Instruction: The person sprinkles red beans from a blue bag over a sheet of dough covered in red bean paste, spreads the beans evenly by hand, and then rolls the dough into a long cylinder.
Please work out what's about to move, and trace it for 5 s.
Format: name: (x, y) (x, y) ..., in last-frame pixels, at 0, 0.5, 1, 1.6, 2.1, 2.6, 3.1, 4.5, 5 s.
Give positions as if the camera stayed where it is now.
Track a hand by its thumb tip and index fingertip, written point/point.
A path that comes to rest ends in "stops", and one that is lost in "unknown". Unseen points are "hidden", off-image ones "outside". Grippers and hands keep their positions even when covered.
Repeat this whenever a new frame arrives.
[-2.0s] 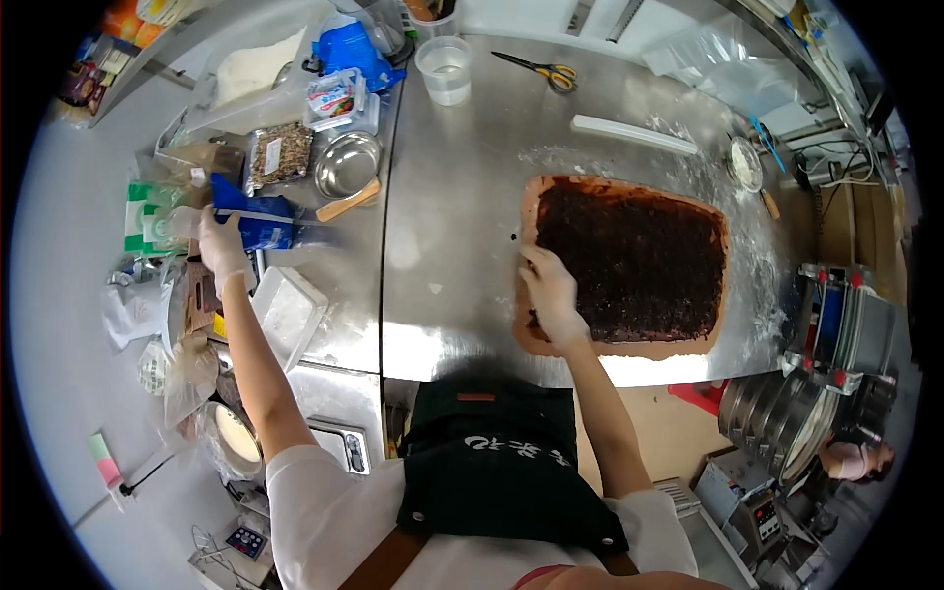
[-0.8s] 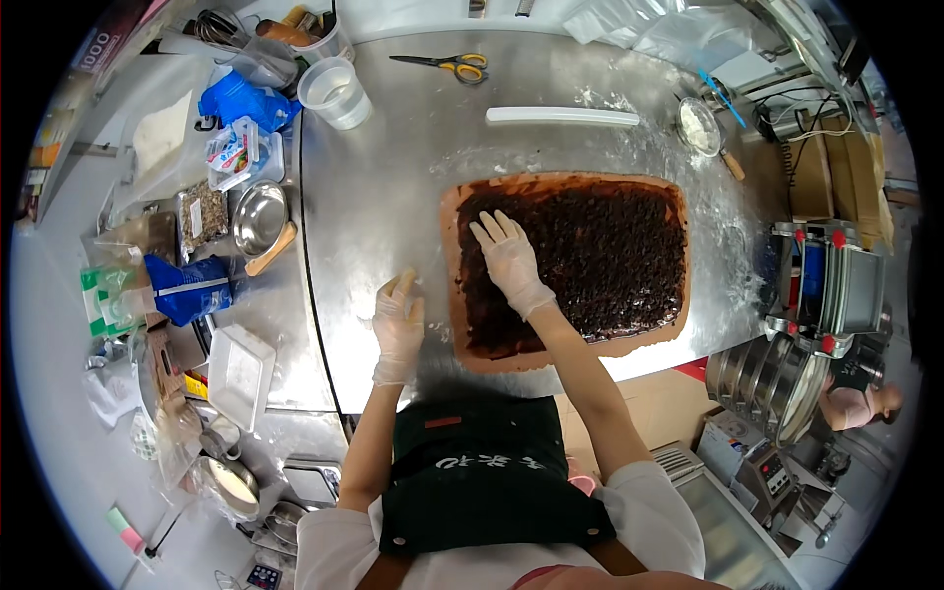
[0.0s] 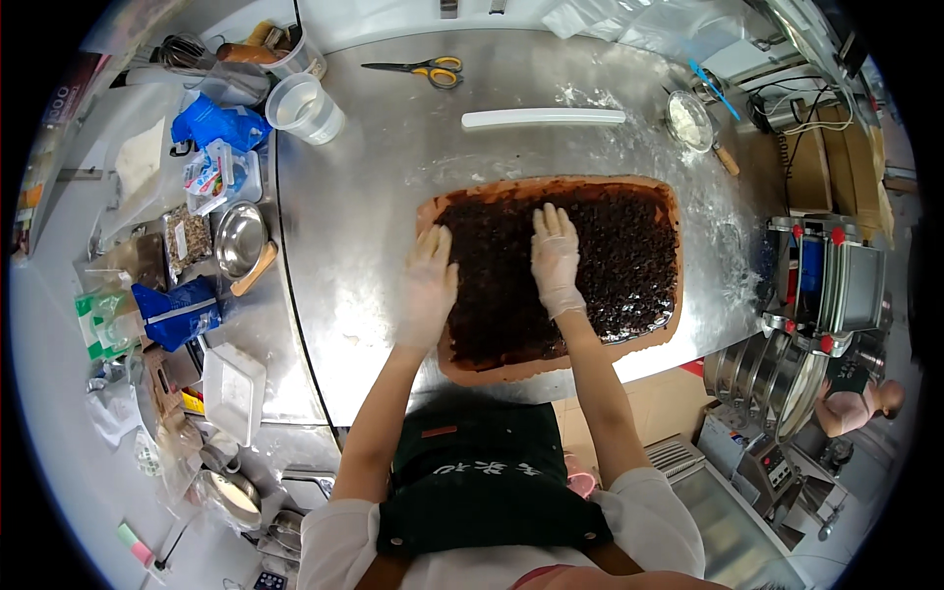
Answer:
left hand: (452, 265)/(447, 230) (512, 265)/(516, 224) (544, 260)/(547, 220) (559, 277)/(563, 237) (536, 280)/(534, 245) (512, 287)/(514, 258) (519, 291)/(518, 262) (485, 291)/(488, 264) (487, 295)/(488, 268)
right hand: (535, 237)/(538, 211) (574, 233)/(573, 207) (622, 229)/(627, 204) (615, 254)/(615, 230) (640, 272)/(639, 251) (617, 261)/(634, 240) (607, 247)/(615, 233) (645, 236)/(645, 208) (592, 258)/(598, 232)

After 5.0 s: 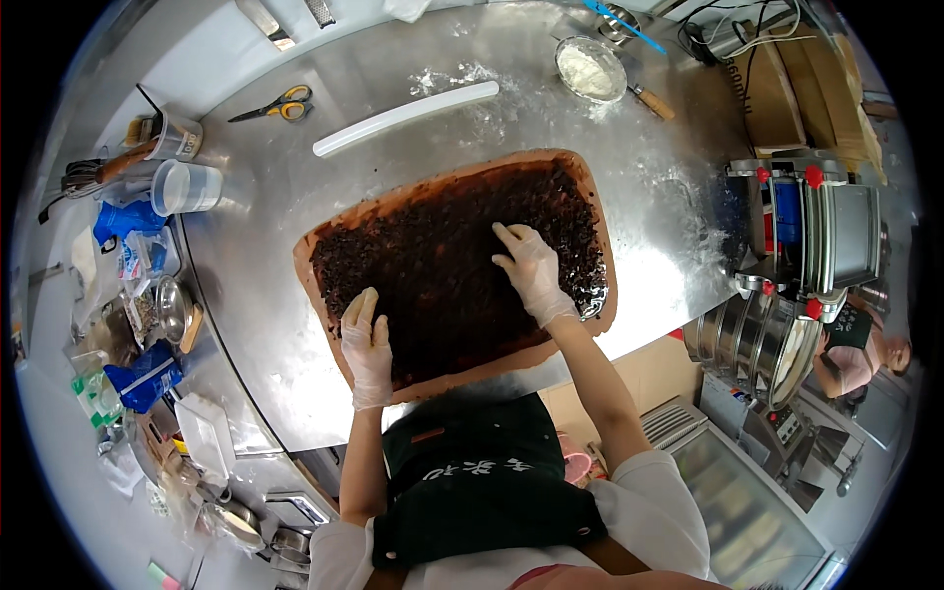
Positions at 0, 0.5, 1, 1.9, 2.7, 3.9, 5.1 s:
left hand: (381, 318)/(373, 293) (374, 324)/(367, 300) (371, 328)/(364, 303) (363, 368)/(355, 347) (345, 380)/(340, 362) (396, 408)/(394, 404) (344, 354)/(327, 329)
right hand: (499, 255)/(498, 226) (551, 213)/(553, 201) (560, 262)/(548, 234) (450, 383)/(428, 360) (599, 305)/(606, 299) (481, 387)/(483, 385) (392, 349)/(378, 320)

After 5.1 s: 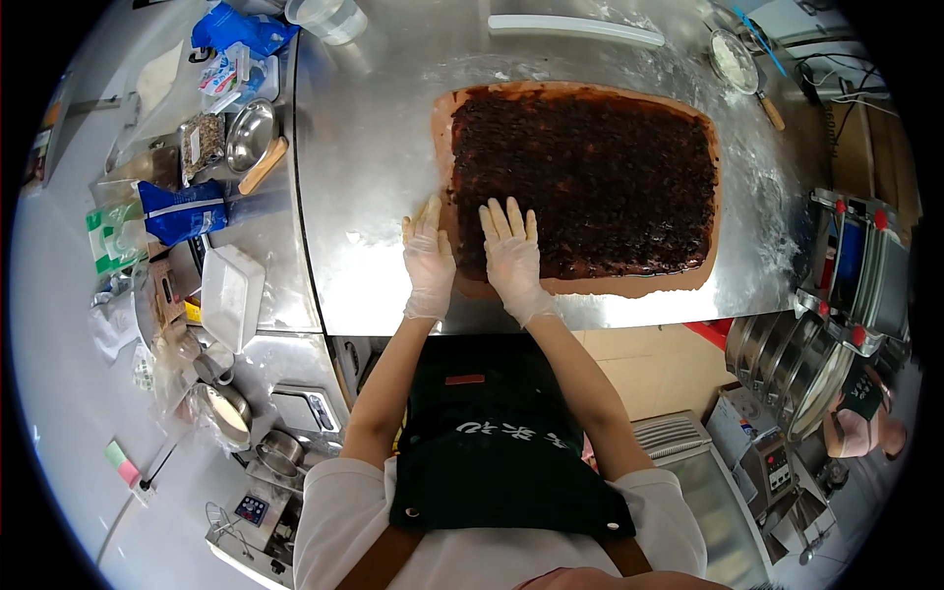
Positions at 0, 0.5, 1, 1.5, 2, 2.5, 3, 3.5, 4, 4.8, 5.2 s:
left hand: (439, 233)/(435, 198) (435, 244)/(433, 211) (424, 255)/(424, 221) (423, 255)/(423, 221) (431, 255)/(434, 220) (431, 259)/(433, 226) (436, 262)/(439, 228) (441, 261)/(444, 230) (437, 263)/(437, 229) (449, 266)/(452, 232) (464, 271)/(469, 236)
right hand: (490, 244)/(486, 209) (492, 276)/(478, 240) (509, 283)/(497, 252) (566, 287)/(564, 256) (588, 253)/(585, 224) (618, 234)/(622, 203) (620, 242)/(618, 222) (607, 210)/(610, 199) (598, 256)/(592, 236) (637, 281)/(636, 254) (631, 285)/(635, 257)

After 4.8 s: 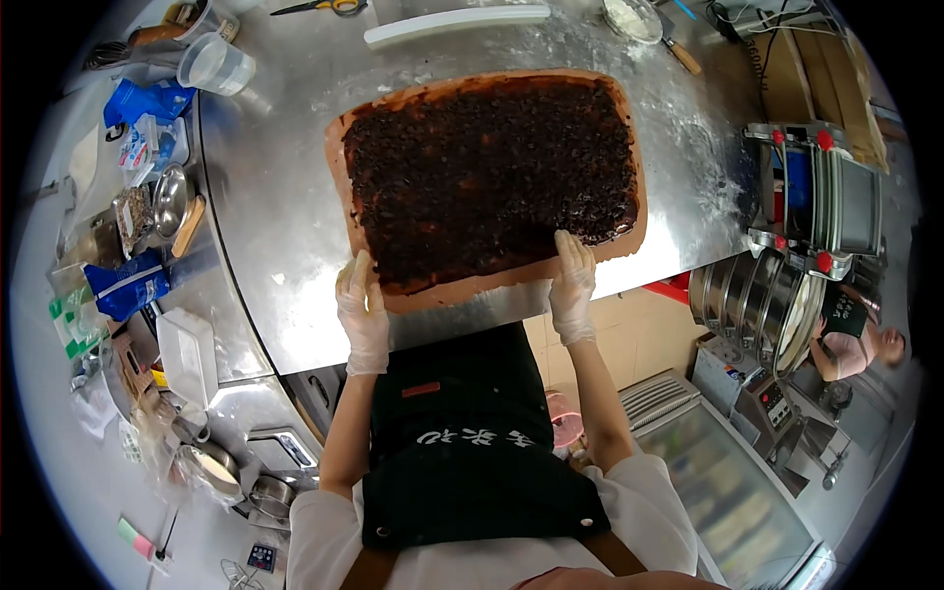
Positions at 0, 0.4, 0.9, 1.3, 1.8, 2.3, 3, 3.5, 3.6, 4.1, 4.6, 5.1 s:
left hand: (372, 287)/(365, 254) (387, 289)/(381, 255) (438, 311)/(428, 302) (414, 298)/(413, 289) (422, 291)/(420, 278) (455, 267)/(457, 256) (439, 274)/(438, 266) (448, 257)/(447, 247) (435, 253)/(434, 242) (387, 282)/(382, 270) (356, 274)/(352, 260) (360, 273)/(355, 259)
right hand: (567, 261)/(560, 233) (564, 265)/(561, 236) (592, 281)/(601, 254) (607, 217)/(618, 191) (565, 153)/(574, 126) (631, 174)/(633, 166) (647, 196)/(647, 188) (633, 172)/(633, 169) (588, 155)/(587, 147) (421, 80)/(421, 74) (449, 104)/(433, 97) (465, 118)/(445, 103)

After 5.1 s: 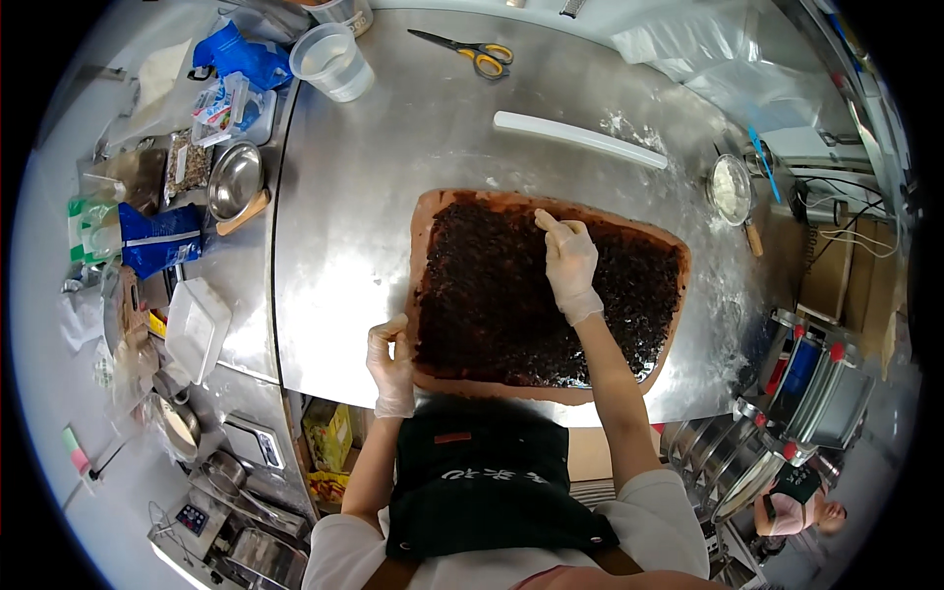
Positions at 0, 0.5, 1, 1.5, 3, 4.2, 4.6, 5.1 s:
left hand: (400, 334)/(401, 321) (404, 332)/(407, 321) (545, 230)/(551, 214) (641, 234)/(641, 227) (586, 219)/(597, 220) (533, 205)/(543, 203) (521, 237)/(542, 229) (463, 193)/(484, 187)
right hand: (551, 235)/(540, 213) (489, 234)/(474, 206) (677, 249)/(672, 232) (660, 245)/(652, 234) (616, 243)/(614, 225) (552, 227)/(550, 214) (553, 249)/(550, 223) (490, 230)/(493, 215)

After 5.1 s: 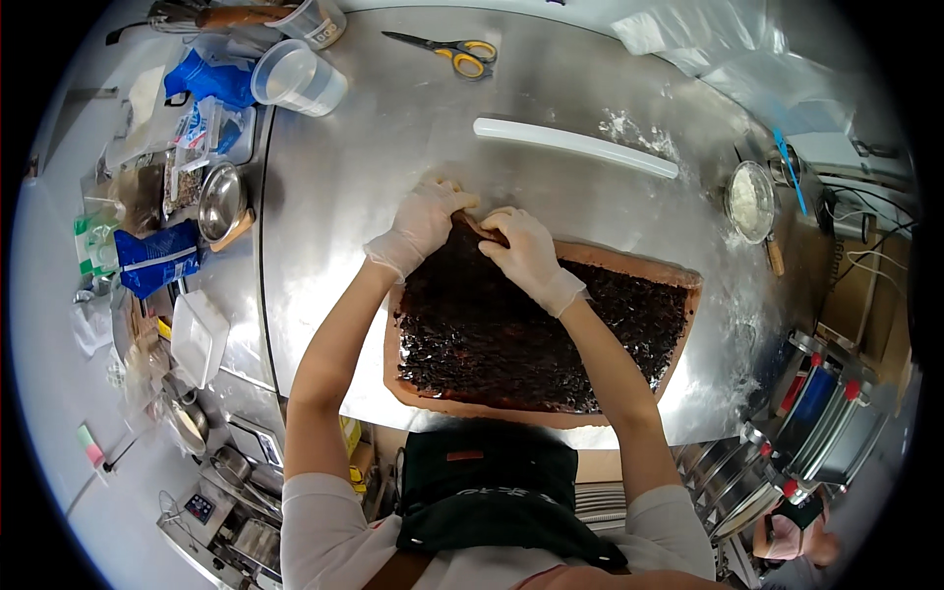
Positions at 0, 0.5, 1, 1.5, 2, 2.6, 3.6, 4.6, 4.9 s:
dough sheet covered in red bean paste: (534, 324) (533, 327) (531, 330) (538, 329) (536, 325) (538, 330) (542, 329) (558, 330) (559, 331)
left hand: (451, 206)/(474, 199) (430, 236)/(450, 212) (423, 267)/(440, 224) (512, 282)/(518, 231) (552, 206)/(531, 161) (455, 181)/(411, 148) (508, 203)/(501, 188) (649, 308)/(661, 298) (640, 287)/(667, 261)
right hand: (479, 247)/(482, 230) (458, 253)/(448, 224) (445, 282)/(448, 226) (529, 284)/(547, 234) (563, 195)/(594, 162) (622, 214)/(659, 193) (692, 264)/(693, 247) (672, 305)/(669, 295) (673, 313)/(676, 297)

